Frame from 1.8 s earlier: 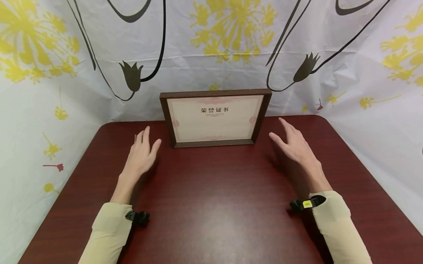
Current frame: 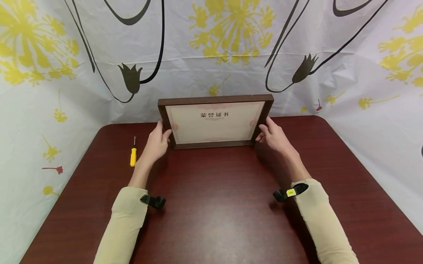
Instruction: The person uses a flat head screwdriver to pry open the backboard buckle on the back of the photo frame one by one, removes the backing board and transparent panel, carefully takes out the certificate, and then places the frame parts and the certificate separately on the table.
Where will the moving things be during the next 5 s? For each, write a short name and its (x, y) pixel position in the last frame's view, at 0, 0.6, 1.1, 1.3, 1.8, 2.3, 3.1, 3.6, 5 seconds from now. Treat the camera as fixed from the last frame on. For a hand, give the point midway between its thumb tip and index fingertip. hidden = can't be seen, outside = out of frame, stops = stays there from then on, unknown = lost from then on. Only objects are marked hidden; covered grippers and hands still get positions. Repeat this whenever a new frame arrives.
brown wooden photo frame with certificate: (215, 122) (216, 129) (217, 134) (217, 135) (218, 140) (220, 146) (221, 154) (220, 157) (222, 157)
left hand: (171, 124) (173, 137) (173, 141) (171, 143) (172, 144) (171, 148) (177, 151) (178, 155) (182, 154)
right hand: (262, 123) (266, 133) (269, 138) (270, 138) (271, 133) (269, 136) (267, 142) (264, 147) (266, 153)

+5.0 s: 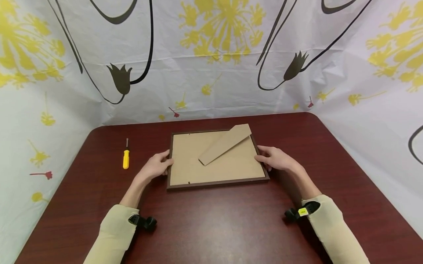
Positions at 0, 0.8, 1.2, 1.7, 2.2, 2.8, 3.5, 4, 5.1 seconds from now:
brown wooden photo frame with certificate: (215, 157) (214, 159) (213, 159) (213, 159) (213, 160) (213, 163) (213, 164) (214, 166) (219, 164)
left hand: (175, 155) (175, 160) (173, 154) (171, 143) (170, 153) (169, 163) (173, 159) (176, 169) (187, 171)
right hand: (260, 152) (260, 147) (262, 148) (265, 154) (264, 149) (266, 146) (262, 154) (262, 145) (256, 147)

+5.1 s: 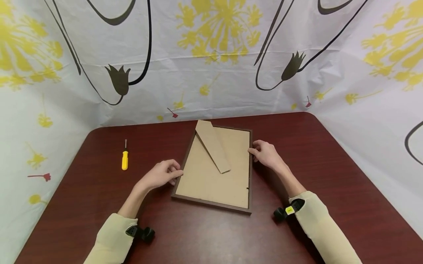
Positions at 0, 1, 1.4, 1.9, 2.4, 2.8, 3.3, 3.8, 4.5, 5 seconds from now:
yellow-handled flat head screwdriver: (125, 155) (125, 155) (125, 155) (125, 155) (125, 155) (125, 155) (125, 155) (123, 155) (131, 148) (142, 142)
left hand: (186, 172) (189, 160) (188, 159) (188, 158) (175, 150) (153, 146) (132, 148) (127, 159) (133, 152) (144, 147)
right hand: (255, 147) (247, 150) (244, 147) stops

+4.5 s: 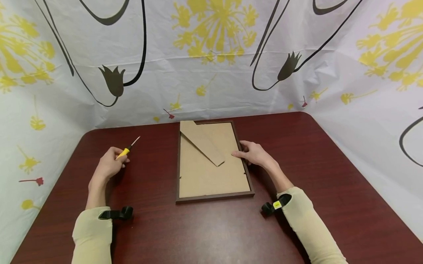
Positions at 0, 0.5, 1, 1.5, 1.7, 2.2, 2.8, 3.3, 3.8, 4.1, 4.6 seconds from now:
yellow-handled flat head screwdriver: (126, 150) (137, 144) (153, 146) (170, 151) (177, 153) (194, 160) (209, 169) (221, 171) (225, 171) (225, 169) (232, 164)
left hand: (128, 154) (140, 148) (156, 149) (174, 154) (181, 157) (197, 163) (211, 171) (221, 174) (225, 172) (227, 170) (236, 165)

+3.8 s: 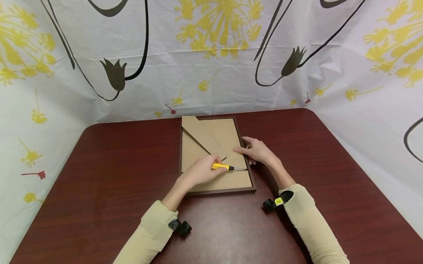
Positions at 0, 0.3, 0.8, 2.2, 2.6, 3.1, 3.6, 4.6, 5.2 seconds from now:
yellow-handled flat head screwdriver: (228, 167) (229, 166) (236, 161) (243, 157) (232, 165) (220, 161) (193, 151) (191, 156) (188, 152)
left hand: (228, 168) (229, 166) (239, 161) (249, 161) (232, 168) (220, 166) (192, 159) (187, 164) (189, 159)
right hand: (242, 143) (242, 143) (242, 144) (245, 143) (242, 143) (242, 143) (243, 144) (244, 146) (248, 151)

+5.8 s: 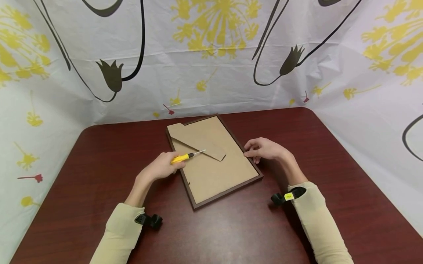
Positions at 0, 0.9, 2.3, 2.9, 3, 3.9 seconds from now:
yellow-handled flat head screwdriver: (188, 156) (183, 148) (186, 157) (171, 146) (171, 147) (167, 145)
left hand: (188, 165) (183, 156) (185, 164) (172, 150) stops
right hand: (248, 153) (257, 159) (261, 145) (258, 151) (258, 152) (256, 146)

